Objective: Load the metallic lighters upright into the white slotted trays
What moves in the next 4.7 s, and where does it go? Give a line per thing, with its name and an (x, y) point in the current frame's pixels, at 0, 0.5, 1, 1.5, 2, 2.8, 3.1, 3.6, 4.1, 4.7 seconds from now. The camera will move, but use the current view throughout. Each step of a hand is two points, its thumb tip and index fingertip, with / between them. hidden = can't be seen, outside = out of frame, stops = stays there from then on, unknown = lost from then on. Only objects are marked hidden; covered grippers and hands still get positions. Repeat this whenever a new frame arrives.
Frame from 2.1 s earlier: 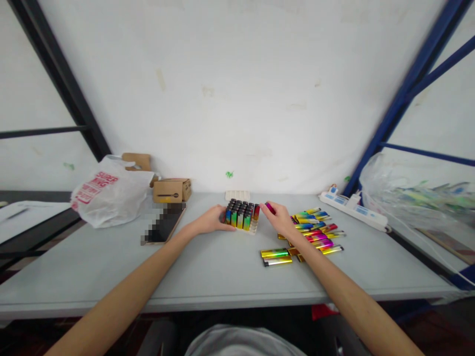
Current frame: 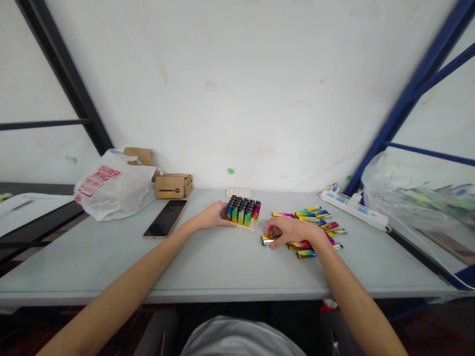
silver and gold metallic lighter: (269, 240) (278, 201) (270, 203) (269, 206) (265, 207) (255, 214) stops
green and gold metallic lighter: (275, 234) (272, 227) (272, 227) (272, 227) (272, 227) (271, 225) (272, 220) (273, 207) stops
right hand: (272, 247)/(267, 237) (274, 203)/(273, 203) (262, 202)/(267, 213) (262, 204)/(272, 214) (259, 206)/(267, 214) (257, 224)/(264, 222) (265, 219)/(267, 218) (263, 206)/(270, 212) stops

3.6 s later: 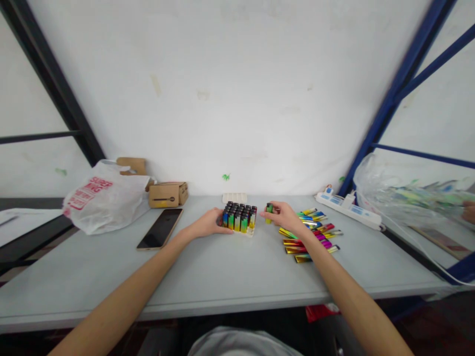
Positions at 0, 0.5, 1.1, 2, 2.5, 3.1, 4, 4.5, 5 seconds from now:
green and gold metallic lighter: (269, 213) (265, 212) (267, 212) (255, 223) stops
blue and gold metallic lighter: hidden hidden hidden hidden hidden (297, 214) (280, 208) (272, 211) (271, 208)
right hand: (260, 212)/(267, 217) (256, 210)/(265, 221) (257, 210)/(264, 218) (248, 223)/(261, 231) (252, 226)/(261, 231) (292, 215)/(294, 211) (272, 207)/(272, 210) (264, 214)/(266, 211) (264, 207)/(265, 214)

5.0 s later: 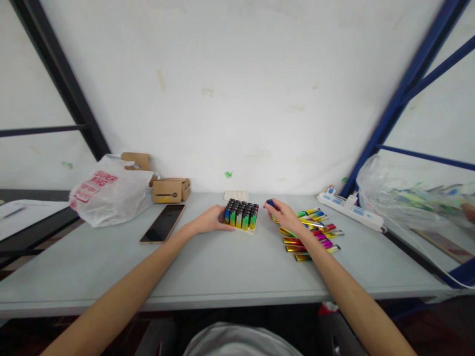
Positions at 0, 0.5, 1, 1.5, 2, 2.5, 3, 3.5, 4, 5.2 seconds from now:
white slotted tray full of lighters: (241, 216) (241, 215) (240, 215) (241, 216) (241, 216) (240, 216) (240, 215) (236, 216) (229, 211) (232, 189)
white slotted tray: (237, 195) (237, 195) (237, 195) (237, 195) (237, 195) (237, 195) (237, 195) (237, 195) (240, 197) (249, 216)
green and gold metallic lighter: (253, 221) (253, 220) (252, 220) (253, 220) (253, 221) (252, 221) (245, 222) (242, 221) (233, 216) hidden
blue and gold metallic lighter: (272, 206) (274, 208) (269, 208) (269, 212) (268, 212) (262, 220) (252, 222) (248, 222) (240, 217) hidden
left hand: (236, 230)/(229, 221) (236, 230)/(229, 221) (236, 230)/(230, 221) (236, 230)/(229, 222) (235, 230)/(230, 221) (235, 230)/(230, 221) (235, 230)/(229, 221) (229, 230)/(223, 222) (222, 224)/(217, 217) (229, 199)/(220, 197)
right hand: (265, 205)/(266, 212) (264, 205)/(275, 215) (261, 207)/(264, 213) (260, 209)/(270, 220) (259, 209)/(263, 219) (254, 219)/(261, 229) (247, 224)/(258, 228) (258, 206)/(252, 206) (256, 202)/(253, 204) (260, 223)/(259, 223)

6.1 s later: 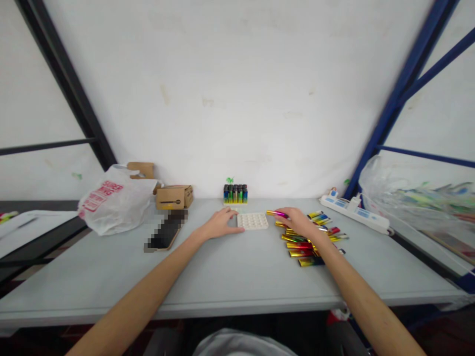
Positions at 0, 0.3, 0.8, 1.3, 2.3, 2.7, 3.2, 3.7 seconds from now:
white slotted tray: (252, 221) (263, 231) (263, 231) (263, 229) stops
pink and gold metallic lighter: (277, 214) (277, 211) (269, 213) (277, 211) (254, 213) (253, 216) (249, 216) (248, 215)
left hand: (244, 230)/(240, 216) (252, 242)/(248, 224) (254, 242)/(250, 224) (255, 239)/(250, 224) (255, 240)/(249, 224) (254, 240)/(250, 223) (252, 238)/(248, 223) (251, 237)/(245, 225)
right hand: (275, 216)/(273, 215) (272, 212)/(271, 210) (267, 211)/(261, 210) (271, 207)/(268, 216) (250, 210)/(256, 218) (252, 215)/(255, 220) (260, 217)/(261, 214) (296, 222)/(295, 219)

